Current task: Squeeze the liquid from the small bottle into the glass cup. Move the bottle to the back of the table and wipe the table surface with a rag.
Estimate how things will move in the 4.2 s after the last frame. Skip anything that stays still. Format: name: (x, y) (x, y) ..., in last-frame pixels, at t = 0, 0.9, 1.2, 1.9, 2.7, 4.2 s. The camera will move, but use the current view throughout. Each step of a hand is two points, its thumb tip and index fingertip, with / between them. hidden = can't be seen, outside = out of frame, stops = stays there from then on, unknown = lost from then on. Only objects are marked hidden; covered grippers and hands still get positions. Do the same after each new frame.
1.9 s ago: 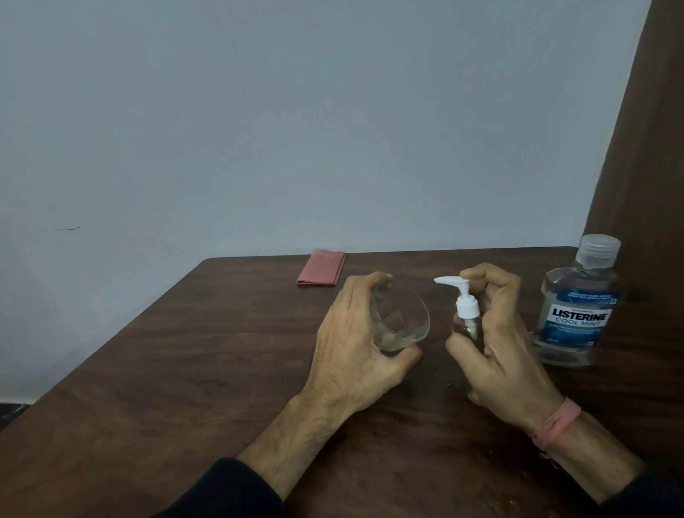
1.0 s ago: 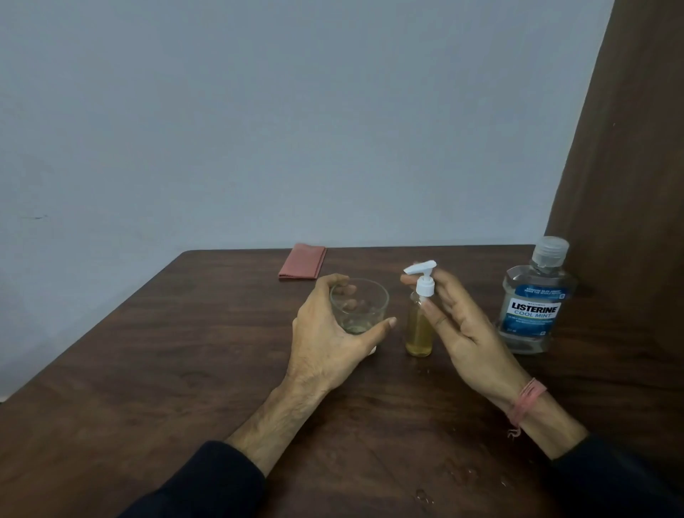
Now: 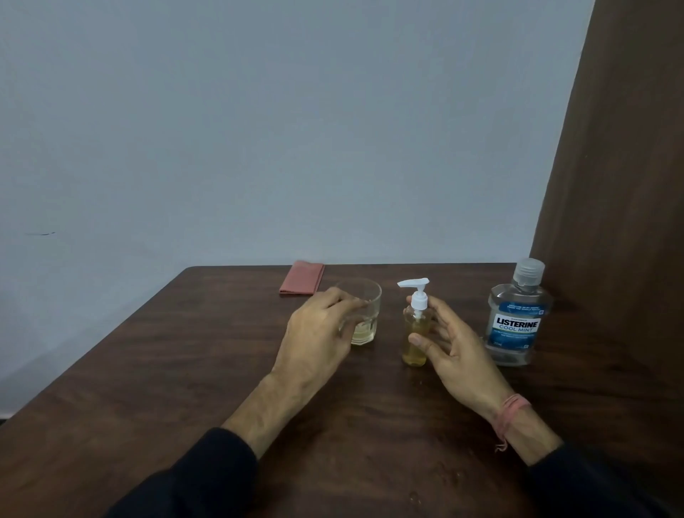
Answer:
clear drinking glass: (360, 313) (357, 260) stops
small pump bottle: (417, 327) (417, 319) (417, 321) (418, 260) (424, 250) (424, 250)
Listerine mouthwash bottle: (517, 317) (517, 317) (517, 317) (517, 317) (517, 317) (486, 243)
left hand: (352, 319)/(360, 304) (355, 285)/(367, 257) (417, 361)/(406, 325) (423, 283)/(412, 268) (435, 318)/(440, 293) (486, 269)/(459, 252)
right hand: (413, 340)/(417, 294) (412, 333)/(414, 289) (414, 340)/(413, 291) (409, 332)/(432, 288) (462, 301)/(471, 298) (484, 274)/(501, 253)

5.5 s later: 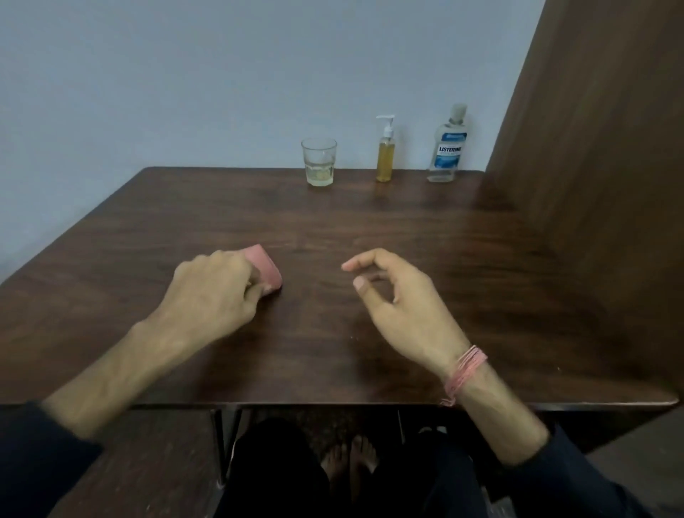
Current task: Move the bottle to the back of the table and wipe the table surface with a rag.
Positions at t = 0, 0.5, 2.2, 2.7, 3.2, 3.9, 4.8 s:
pink folded rag: (260, 270) (280, 365) hidden hidden hidden hidden hidden
left hand: (261, 290)/(254, 292) (260, 353)/(277, 354) unknown
right hand: (357, 289)/(345, 277) (287, 339)/(277, 308) unknown

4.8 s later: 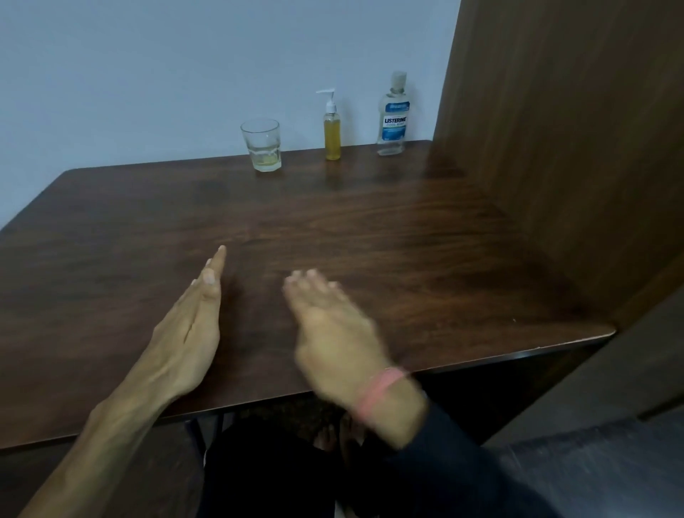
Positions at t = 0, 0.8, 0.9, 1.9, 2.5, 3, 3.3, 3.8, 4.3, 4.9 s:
pink folded rag: hidden hidden hidden hidden (429, 270) (355, 255) (350, 268) (326, 261) (342, 265) (317, 270)

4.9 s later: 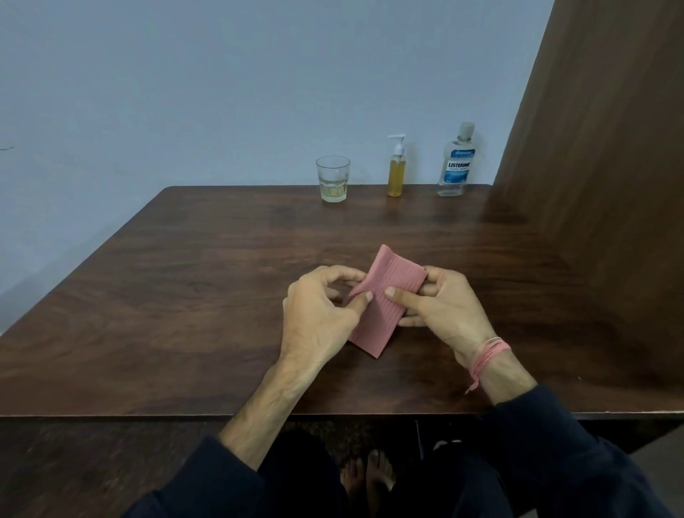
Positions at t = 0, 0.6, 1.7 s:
pink folded rag: (382, 300) (361, 289) (287, 184)
left hand: (373, 291)/(366, 278) (348, 287)/(345, 279) (277, 204)/(276, 185)
right hand: (388, 290)/(395, 274) (379, 287)/(374, 265) (287, 208)/(295, 190)

